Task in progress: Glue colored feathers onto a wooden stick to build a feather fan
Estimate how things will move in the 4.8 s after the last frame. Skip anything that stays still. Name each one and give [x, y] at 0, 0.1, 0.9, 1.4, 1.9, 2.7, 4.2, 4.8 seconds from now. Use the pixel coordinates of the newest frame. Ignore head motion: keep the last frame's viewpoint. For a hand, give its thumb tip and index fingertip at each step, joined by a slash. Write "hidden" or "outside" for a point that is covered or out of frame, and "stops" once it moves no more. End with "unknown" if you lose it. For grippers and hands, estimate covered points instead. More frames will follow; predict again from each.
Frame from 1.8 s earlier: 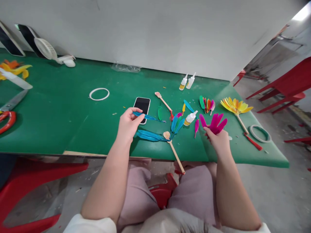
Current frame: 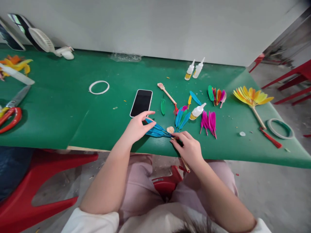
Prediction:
blue feather: [155, 125] [154, 125] [153, 120] [172, 93] [167, 93] stops
blue feather: [195, 98] [195, 98] [195, 98] [195, 98] [195, 98] [195, 97] [155, 122] [154, 123]
left hand: [155, 122]/[155, 113] [150, 116]/[150, 110] [149, 116]/[150, 106] [175, 93]/[173, 89] [185, 103]/[183, 104] [144, 112]/[146, 109] [153, 117]/[152, 116] [154, 119]/[153, 117]
right hand: [173, 140]/[172, 135] [173, 140]/[172, 135] [174, 139]/[172, 134] [175, 143]/[172, 138] [174, 144]/[170, 137] [200, 102]/[201, 103] [180, 129]/[178, 128] [175, 134]/[172, 129]

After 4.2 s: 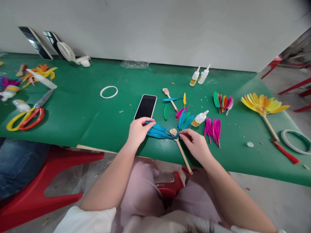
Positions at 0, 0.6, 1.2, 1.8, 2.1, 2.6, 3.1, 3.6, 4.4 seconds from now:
blue feather: [171, 99] [171, 99] [171, 99] [171, 99] [171, 99] [171, 99] [171, 99] [171, 99] [177, 104]
blue feather: [157, 127] [157, 128] [156, 128] [156, 129] [155, 128] [156, 128] [157, 127] [166, 124] [190, 117]
left hand: [155, 122]/[154, 121] [155, 125]/[155, 122] [151, 123]/[147, 112] [152, 126]/[151, 115] [151, 123]/[150, 114] [157, 112]/[158, 107] [152, 121]/[151, 116] [170, 120]/[172, 115] [161, 115]/[162, 116]
right hand: [181, 135]/[179, 135] [175, 140]/[173, 135] [176, 140]/[174, 135] [175, 140]/[174, 137] [175, 140]/[174, 137] [177, 140]/[176, 132] [178, 143]/[176, 135] [175, 138]/[174, 132] [189, 130]/[185, 130]

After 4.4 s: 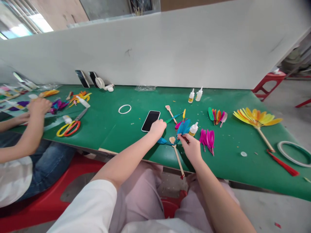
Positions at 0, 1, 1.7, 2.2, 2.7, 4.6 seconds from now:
blue feather: [174, 117] [181, 124] stops
blue feather: [185, 127] [187, 117] [169, 126] [168, 125] [170, 124] [240, 157]
green feather: [168, 121] [164, 127] [163, 129] [164, 128] [166, 125] [165, 116]
left hand: [161, 126]/[162, 127] [158, 129]/[164, 129] [157, 133]/[164, 131] [159, 131]/[167, 130] [162, 123]/[162, 110] [174, 133]/[183, 135]
right hand: [179, 136]/[178, 137] [181, 131]/[181, 135] [167, 142]/[168, 148] [168, 142]/[167, 146] [169, 139]/[168, 143] [172, 171]/[172, 176]

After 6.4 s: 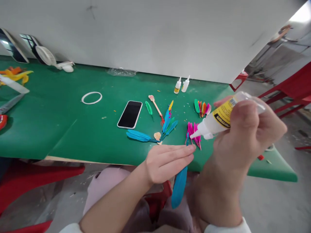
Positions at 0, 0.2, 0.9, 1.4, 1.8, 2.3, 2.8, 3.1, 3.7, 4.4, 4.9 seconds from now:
glue bottle with yellow label: [224, 116] [217, 117] [220, 118] [213, 112] [211, 116] [213, 116] [214, 113] [206, 110] [204, 111] [209, 115] [212, 117]
right hand: [239, 97]/[222, 114] [228, 98]/[215, 107] [228, 98]/[219, 100] [231, 98]/[213, 91] [213, 107]/[204, 108] [221, 100]/[210, 113] [233, 95]/[211, 103] [225, 93]/[206, 100] [220, 94]/[202, 102] [230, 99]/[208, 105] [236, 109]/[211, 113]

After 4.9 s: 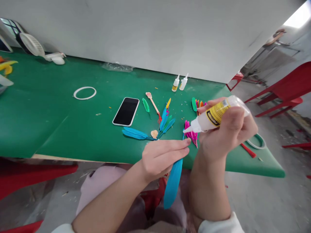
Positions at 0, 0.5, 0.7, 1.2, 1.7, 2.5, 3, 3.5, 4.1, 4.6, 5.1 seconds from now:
blue feather: [173, 181] [173, 182] [173, 185] [173, 185] [172, 187] [117, 110] [118, 110] [122, 114] [140, 126] [140, 126] [138, 129]
glue bottle with yellow label: [215, 115] [219, 117] [220, 115] [224, 117] [221, 111] [190, 111] [182, 113] stops
left hand: [181, 157]/[190, 152] [183, 159]/[192, 155] [185, 162]/[192, 157] [187, 165]/[194, 158] [184, 162]/[194, 159] [131, 112]/[128, 108] [127, 112]/[125, 107] [125, 112]/[128, 111] [139, 121]/[135, 112] [139, 122]/[136, 113] [137, 125]/[134, 114]
right hand: [238, 106]/[211, 111] [243, 108]/[212, 112] [244, 108]/[215, 111] [249, 109]/[218, 111] [245, 97]/[218, 101] [180, 113]/[185, 109] [176, 118]/[180, 115] [195, 117]/[196, 113] [154, 148]/[157, 135] [155, 147]/[156, 136] [155, 145]/[154, 138]

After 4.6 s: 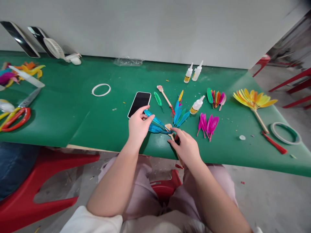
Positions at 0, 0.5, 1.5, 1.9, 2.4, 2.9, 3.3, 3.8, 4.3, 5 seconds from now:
blue feather: [154, 119] [152, 122] stops
left hand: [154, 115]/[150, 106] [151, 119]/[148, 108] stops

